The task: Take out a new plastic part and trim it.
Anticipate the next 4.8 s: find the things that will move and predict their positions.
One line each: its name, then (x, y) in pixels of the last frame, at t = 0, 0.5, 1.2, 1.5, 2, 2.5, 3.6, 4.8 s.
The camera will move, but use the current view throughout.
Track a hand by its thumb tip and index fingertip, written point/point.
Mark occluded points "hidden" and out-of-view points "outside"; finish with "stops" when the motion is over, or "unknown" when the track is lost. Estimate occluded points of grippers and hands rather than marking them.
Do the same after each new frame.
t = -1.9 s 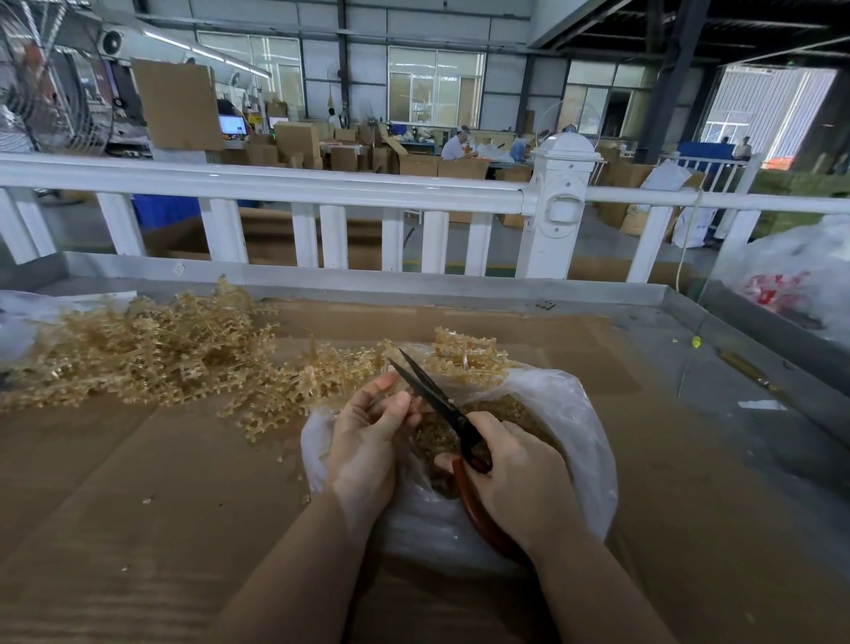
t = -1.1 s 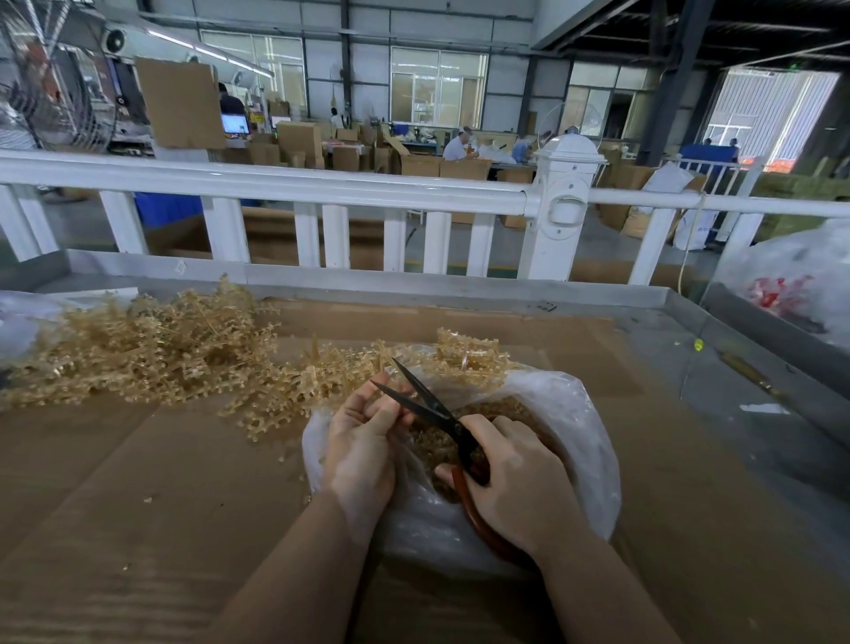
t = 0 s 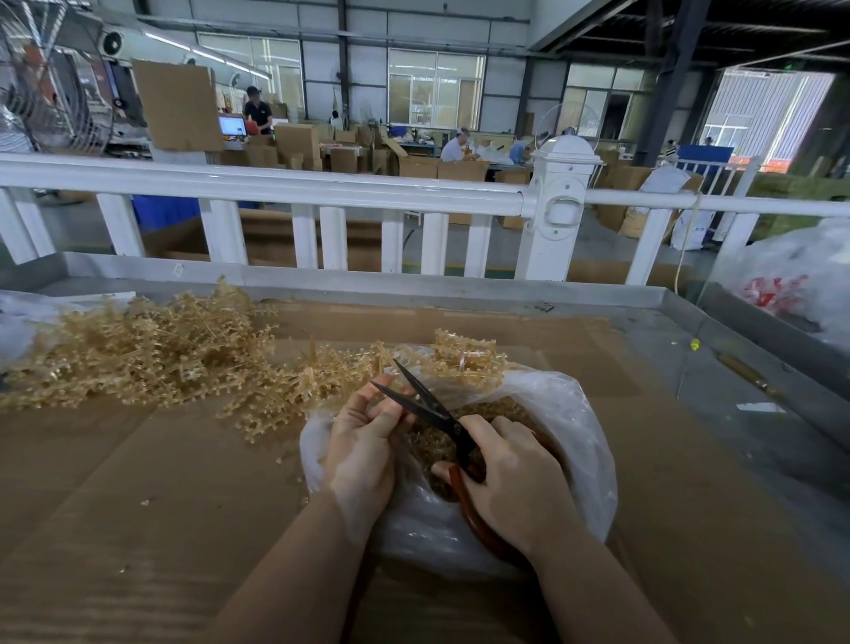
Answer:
golden branched plastic part: (406, 402) (408, 402) (403, 387) (413, 389) (419, 394) stops
left hand: (397, 400)/(395, 373) (405, 402)/(404, 377) (409, 404)/(406, 388) (412, 409)/(417, 397) (418, 418)/(422, 409) (408, 413)/(415, 404) (412, 421)/(422, 395) (410, 406)/(415, 400)

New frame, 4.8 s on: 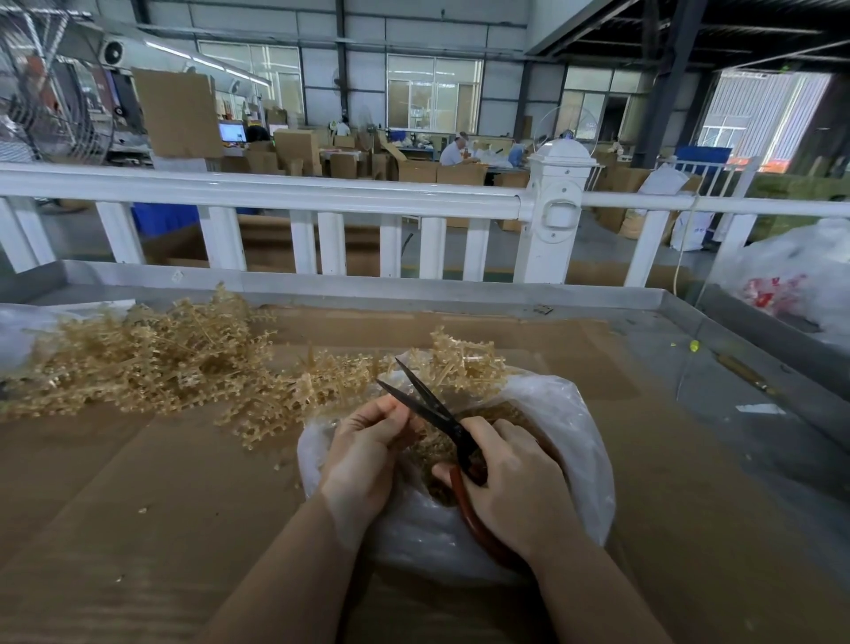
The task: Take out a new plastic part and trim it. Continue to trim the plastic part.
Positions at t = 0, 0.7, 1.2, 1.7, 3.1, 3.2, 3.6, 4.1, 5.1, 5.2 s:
red-handled scissors: (460, 437) (461, 436) (461, 437) (462, 438) (460, 439) (460, 438) (462, 439) (463, 437) (501, 347) (502, 355)
golden branched plastic part: (422, 401) (427, 399) (424, 411) (425, 405) (425, 403) (425, 402) (430, 404) (429, 404) (447, 357) (453, 364)
left hand: (408, 411)/(412, 405) (415, 411)/(423, 409) (414, 413)/(422, 412) (415, 414)/(424, 414) (421, 416)/(418, 416) (421, 418)/(416, 414) (428, 422)/(425, 418) (422, 416)/(417, 412) (430, 364)/(441, 374) (428, 366)/(441, 377)
right hand: (435, 461)/(452, 425) (436, 458)/(455, 425) (445, 460)/(456, 418) (442, 458)/(453, 422) (439, 450)/(450, 419) (437, 449)/(450, 418) (436, 456)/(453, 422) (433, 454)/(449, 421) (476, 370)/(469, 339) (477, 381)/(465, 354)

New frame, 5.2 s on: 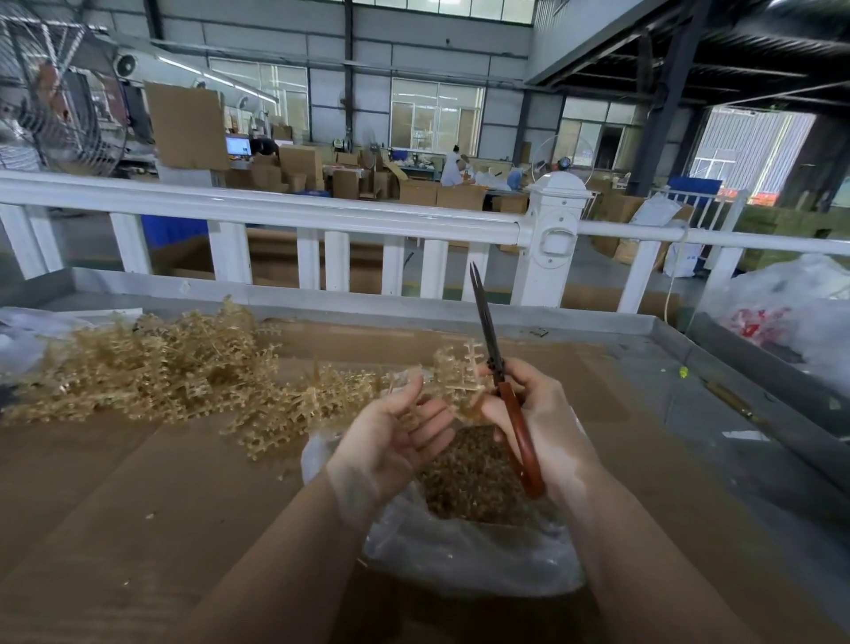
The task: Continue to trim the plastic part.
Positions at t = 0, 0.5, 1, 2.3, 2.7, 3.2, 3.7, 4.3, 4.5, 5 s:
red-handled scissors: (501, 376) (475, 414) (476, 428) (476, 438) (476, 441) (474, 443) stops
golden branched plastic part: (454, 382) (421, 410) (410, 412) (372, 389) (369, 387) (382, 402) (385, 399) stops
left hand: (431, 384)/(442, 394) (459, 430)/(454, 427) (426, 415)/(427, 414) (408, 394)/(390, 378) (407, 392)/(395, 390) (424, 419)/(419, 395) (426, 424)/(400, 398) (423, 422)/(398, 391) (423, 421)/(398, 394) (417, 421)/(389, 390)
right hand: (476, 400)/(466, 373) (462, 433)/(453, 416) (466, 440)/(469, 409) (454, 460)/(463, 423) (453, 461)/(462, 423) (452, 464)/(459, 427) (450, 465)/(459, 426) (450, 468)/(459, 425) (450, 468)/(459, 425) (447, 467)/(455, 431)

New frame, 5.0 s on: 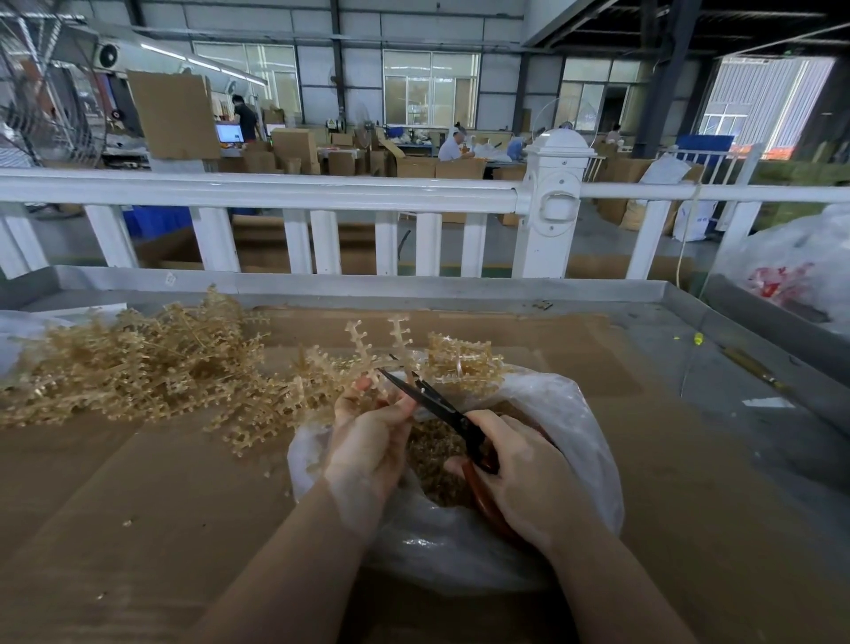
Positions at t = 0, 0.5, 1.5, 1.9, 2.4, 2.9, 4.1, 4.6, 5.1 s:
golden branched plastic part: (376, 378) (376, 375) (378, 380) (396, 399) (403, 407) (393, 406) (384, 405) (383, 406) (379, 401)
left hand: (411, 407)/(378, 376) (410, 403)/(389, 377) (396, 373)/(407, 393) (424, 403)/(420, 386) (422, 404)/(422, 408) (416, 404)/(418, 406) (415, 410)/(419, 409) (414, 404)/(418, 405) (401, 400)/(404, 394)

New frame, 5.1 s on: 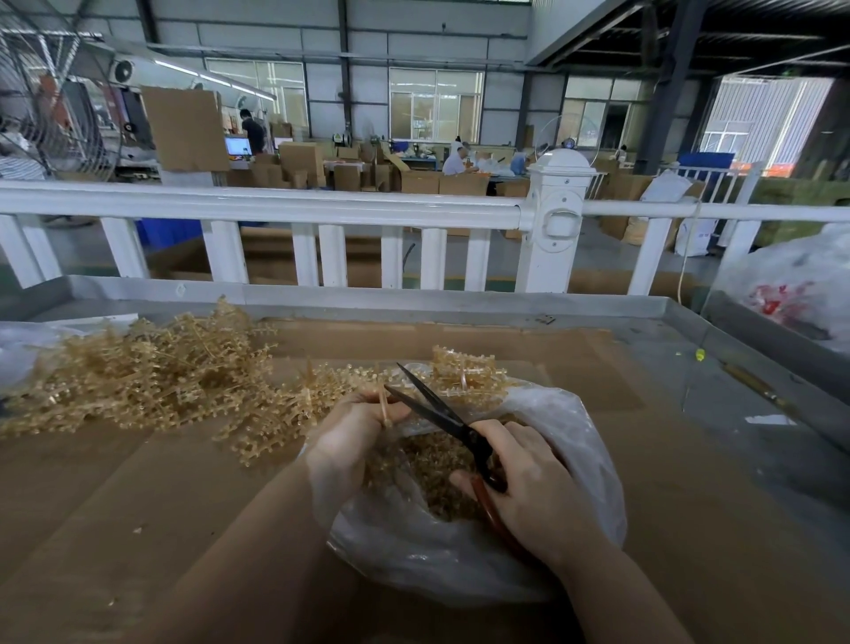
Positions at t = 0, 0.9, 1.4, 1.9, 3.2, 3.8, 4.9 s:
left hand: (407, 413)/(410, 406) (417, 421)/(422, 419) (418, 426)/(431, 418) (413, 433)/(424, 427) (409, 438)/(419, 428) (419, 416)/(419, 409) (429, 411)/(425, 407)
right hand: (449, 472)/(459, 430) (447, 473)/(453, 436) (444, 482)/(451, 438) (447, 488)/(449, 447) (446, 488)/(450, 443) (451, 468)/(466, 427) (438, 459)/(450, 437)

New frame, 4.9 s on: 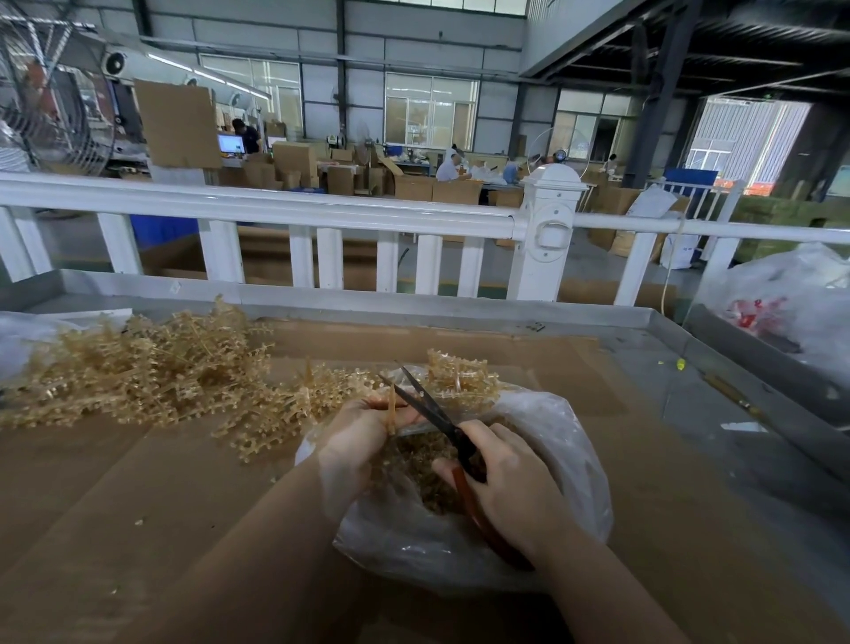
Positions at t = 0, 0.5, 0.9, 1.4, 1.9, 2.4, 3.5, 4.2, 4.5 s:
red-handled scissors: (464, 445) (465, 445) (466, 443) (468, 448) (467, 445) (469, 446) (474, 437) (473, 435) (479, 432)
golden branched plastic part: (390, 413) (390, 412) (392, 415) (392, 416) (391, 412) (393, 418) (414, 423) (401, 421) (407, 421)
left hand: (424, 412)/(420, 408) (426, 426)/(430, 421) (420, 431)/(424, 424) (423, 431)/(427, 425) (418, 431)/(422, 421) (423, 421)/(424, 414) (415, 399)/(428, 415) (395, 402)/(388, 388) (408, 403)/(421, 407)
right hand: (433, 457)/(444, 437) (436, 458)/(448, 427) (436, 460)/(449, 434) (439, 463)/(451, 442) (436, 462)/(449, 442) (441, 462)/(455, 446) (446, 453)/(456, 429) (447, 452)/(458, 437) (450, 449)/(462, 433)

